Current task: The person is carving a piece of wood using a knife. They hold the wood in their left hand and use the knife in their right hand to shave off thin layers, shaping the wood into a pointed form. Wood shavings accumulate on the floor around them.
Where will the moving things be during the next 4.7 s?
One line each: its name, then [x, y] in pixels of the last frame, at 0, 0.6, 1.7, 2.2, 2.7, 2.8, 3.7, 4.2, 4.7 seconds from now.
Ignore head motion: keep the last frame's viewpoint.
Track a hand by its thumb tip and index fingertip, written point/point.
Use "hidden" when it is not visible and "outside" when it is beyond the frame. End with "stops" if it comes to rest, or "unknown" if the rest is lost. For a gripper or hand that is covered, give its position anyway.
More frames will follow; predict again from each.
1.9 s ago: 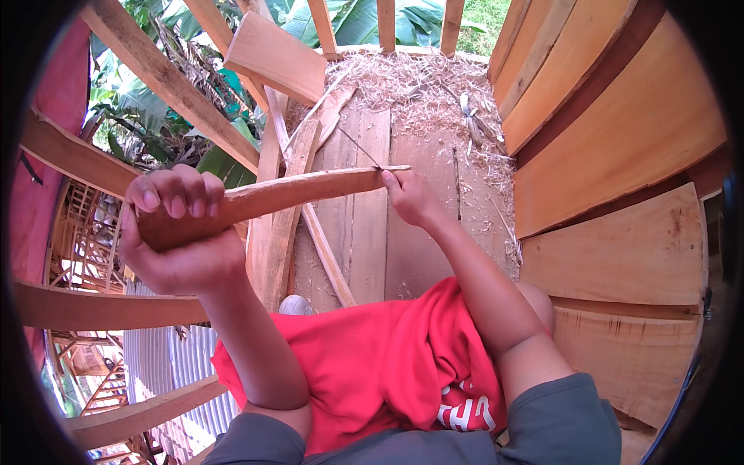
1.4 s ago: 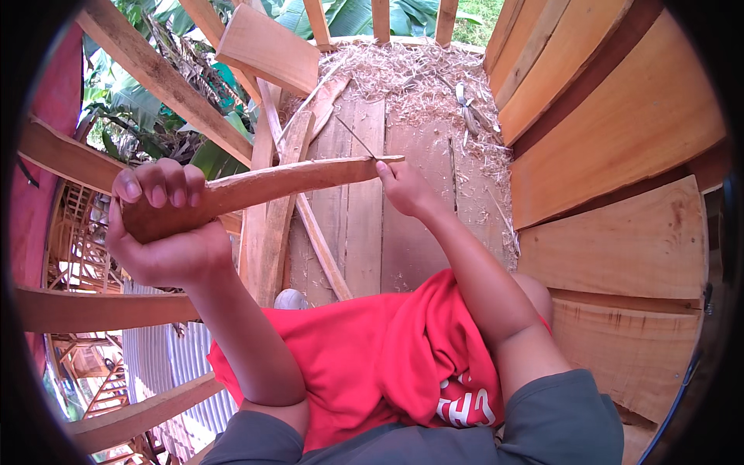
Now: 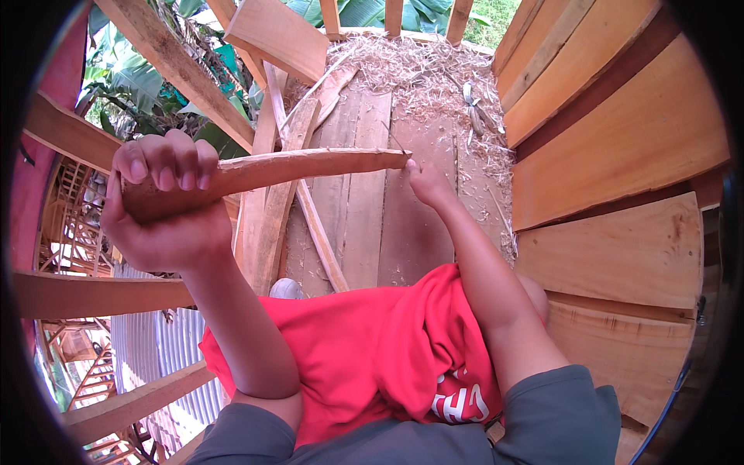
tapered wooden stick: [270, 170] [265, 174] [273, 171] [274, 168] [274, 167] [266, 172] [266, 172] [267, 169] [252, 170]
thin-bladed knife: [403, 151] [394, 155] [398, 154] [409, 159] [408, 158] [384, 154] [393, 154] [413, 164] [431, 141]
left hand: [113, 183]/[138, 180] [111, 195]/[138, 200] [105, 194]/[138, 192] [106, 190]/[136, 190] [104, 194]/[135, 190] [105, 196]/[134, 192] [108, 195]/[135, 191] [98, 207]/[124, 207] [100, 195]/[123, 188]
right hand: [405, 162]/[410, 178] [401, 161]/[405, 178] [405, 161]/[408, 174] [406, 161]/[410, 174] [407, 164]/[413, 176] [401, 162]/[406, 176] [401, 161]/[407, 172] [415, 174]/[422, 181] [432, 150]/[437, 159]

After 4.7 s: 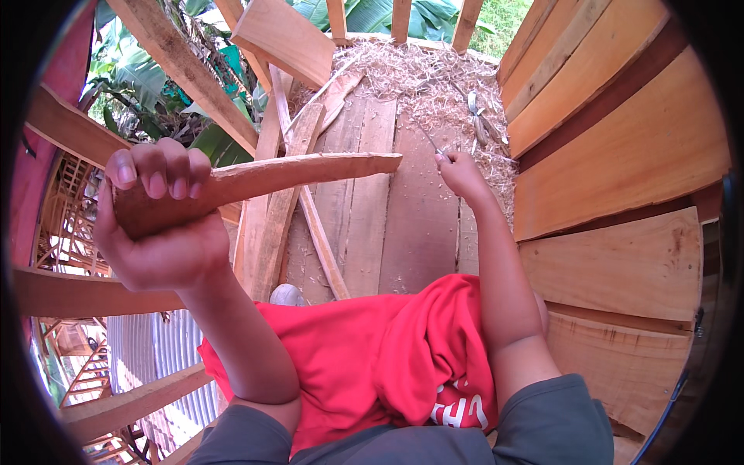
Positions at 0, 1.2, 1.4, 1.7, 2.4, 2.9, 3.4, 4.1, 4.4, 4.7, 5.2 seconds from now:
tapered wooden stick: [262, 177] [260, 194] [249, 202] [245, 212] [243, 255] [245, 236] [237, 209] [243, 201] [243, 206] [243, 208] [247, 212]
thin-bladed knife: [437, 150] [389, 169] [383, 171] [385, 167] [413, 173] [418, 172] [388, 164] [362, 175] [360, 175] [372, 169] [380, 164]
left hand: [103, 195]/[127, 189] [102, 207]/[137, 199] [98, 222]/[142, 204] [100, 233]/[146, 211] [113, 265]/[169, 237] [105, 237]/[157, 215] [109, 205]/[145, 189] [122, 189]/[148, 184] [124, 188]/[152, 180] [128, 188]/[162, 182] [134, 183]/[167, 180]
right hand: [438, 159]/[442, 168] [400, 178]/[406, 194] [400, 180]/[407, 198] [401, 178]/[412, 199] [414, 180]/[415, 200] [413, 179]/[414, 195] [390, 171]/[399, 195] [373, 178]/[381, 197] [375, 178]/[383, 194] [384, 173]/[388, 185] [388, 173]/[395, 185]

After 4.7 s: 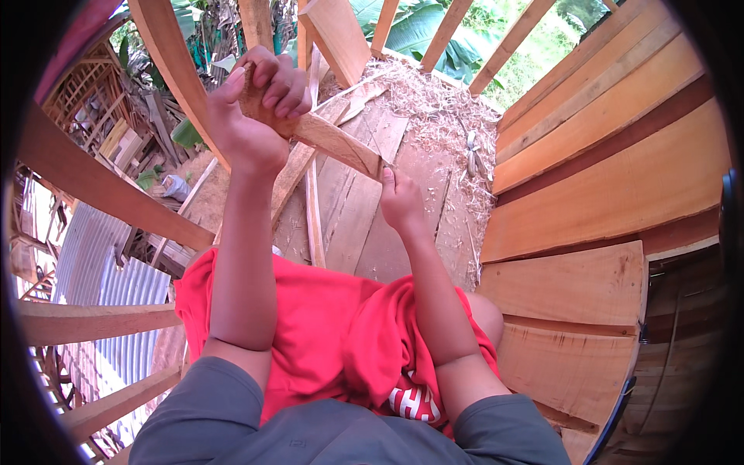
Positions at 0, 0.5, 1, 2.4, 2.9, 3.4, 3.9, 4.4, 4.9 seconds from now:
tapered wooden stick: [320, 134] [324, 137] [340, 140] [335, 139] [333, 142] [336, 137] [331, 138] [335, 135] hidden
thin-bladed knife: [381, 165] [389, 163] [403, 172] [403, 170] [401, 169] [405, 171] [400, 172] [408, 176] [407, 182]
left hand: [235, 71]/[254, 87] [245, 70]/[261, 88] [259, 72]/[285, 93] [256, 81]/[274, 96] [260, 82]/[280, 99] [264, 79]/[285, 94] [256, 83]/[278, 94] [263, 81]/[285, 97] unknown
right hand: [391, 170]/[389, 183] [394, 171]/[394, 185] [404, 178]/[405, 189] [410, 182]/[411, 200] [406, 181]/[405, 198] [408, 180]/[410, 199] [406, 179]/[405, 193] [413, 184]/[414, 198] [410, 187]/[416, 196]

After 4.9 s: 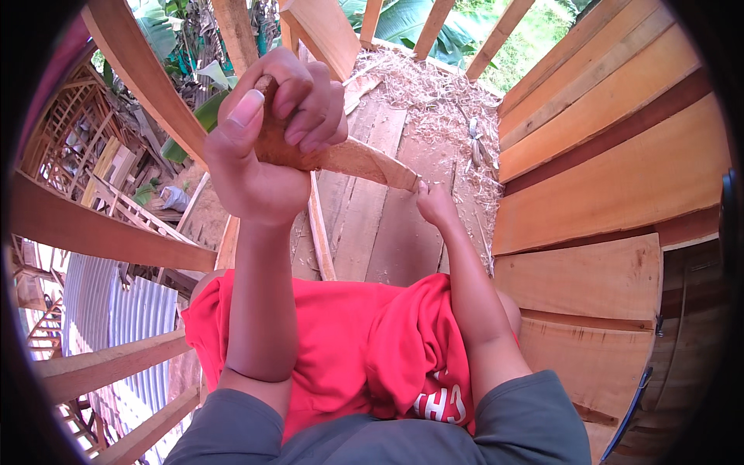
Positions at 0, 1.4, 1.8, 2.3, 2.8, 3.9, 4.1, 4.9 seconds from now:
tapered wooden stick: hidden [290, 112] [287, 113] [294, 113] [305, 116] [298, 117] [297, 117] [225, 111]
thin-bladed knife: [418, 178] [443, 212] [464, 221] [473, 211] [496, 187] [450, 213] [467, 174] [388, 213]
right hand: [422, 183]/[427, 192] [455, 209]/[452, 197] [482, 219]/[475, 210] [484, 210]/[478, 200] [503, 193]/[500, 183] [465, 218]/[457, 210] [474, 187]/[474, 177] [413, 206]/[401, 200]

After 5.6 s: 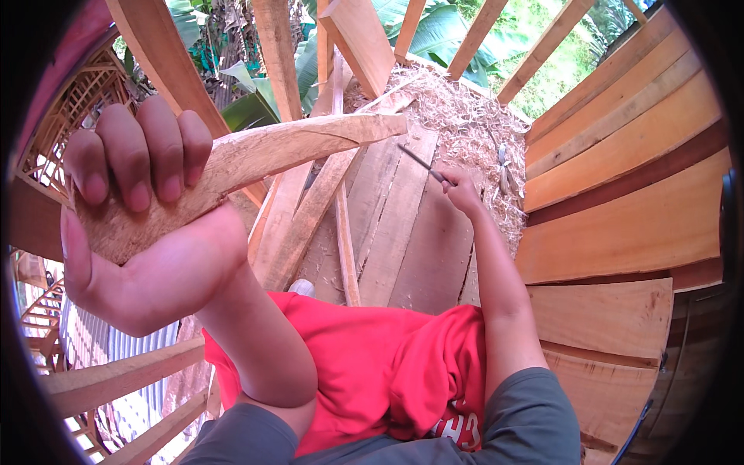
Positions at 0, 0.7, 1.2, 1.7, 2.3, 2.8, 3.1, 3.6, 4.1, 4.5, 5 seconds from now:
tapered wooden stick: [250, 155] [282, 173] [313, 191] [451, 222] [468, 217] [496, 224] [490, 228] [503, 228] [502, 233] [514, 233] [472, 214]
thin-bladed knife: [432, 172] [447, 158] [483, 190] [440, 191] [416, 181] [434, 186] [425, 189] [435, 184] [432, 188] [452, 192] [423, 184]
right hand: [442, 185]/[436, 174] [450, 170]/[450, 164] [483, 192]/[473, 199] [447, 202]/[444, 224] [429, 191]/[422, 216] [445, 190]/[436, 209] [444, 196]/[439, 215] [447, 196]/[440, 215] [446, 200]/[439, 219] [461, 203]/[452, 217] [441, 188]/[439, 211]

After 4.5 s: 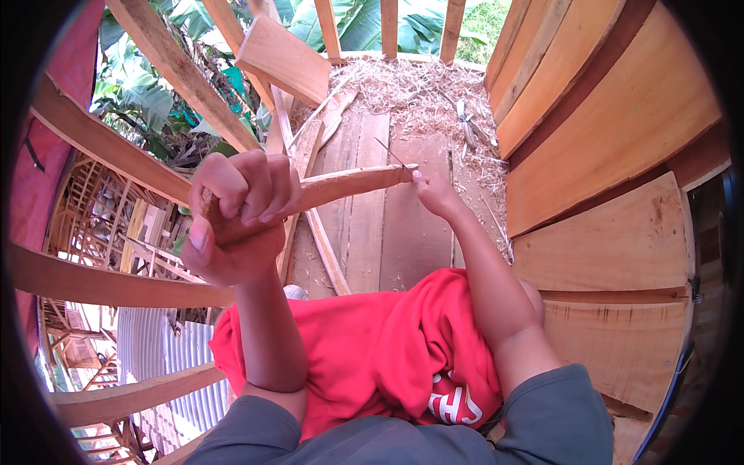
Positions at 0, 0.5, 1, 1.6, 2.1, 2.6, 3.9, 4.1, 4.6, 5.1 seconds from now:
tapered wooden stick: [320, 189] [297, 187] [306, 188] [305, 184] [292, 190] [295, 185] [292, 185] [290, 181] [283, 173] [265, 191]
thin-bladed knife: [405, 166] [367, 169] [398, 166] [407, 166] [380, 165] [406, 169] [404, 164] [396, 167] [387, 168] [372, 185]
left hand: [186, 232]/[233, 212] [165, 217]/[209, 203] [173, 226]/[218, 206] [173, 215]/[218, 200] [181, 230]/[213, 216] [184, 225]/[218, 216] [181, 232]/[220, 231] [168, 210]/[233, 185] [184, 152]/[226, 157] [117, 279]/[189, 192]
right hand: [415, 173]/[415, 189] [383, 167]/[394, 188] [404, 170]/[408, 187] [412, 170]/[419, 191] [390, 171]/[393, 188] [413, 172]/[419, 189] [406, 171]/[419, 194] [406, 172]/[415, 192] [397, 172]/[407, 191] [382, 184]/[396, 206]

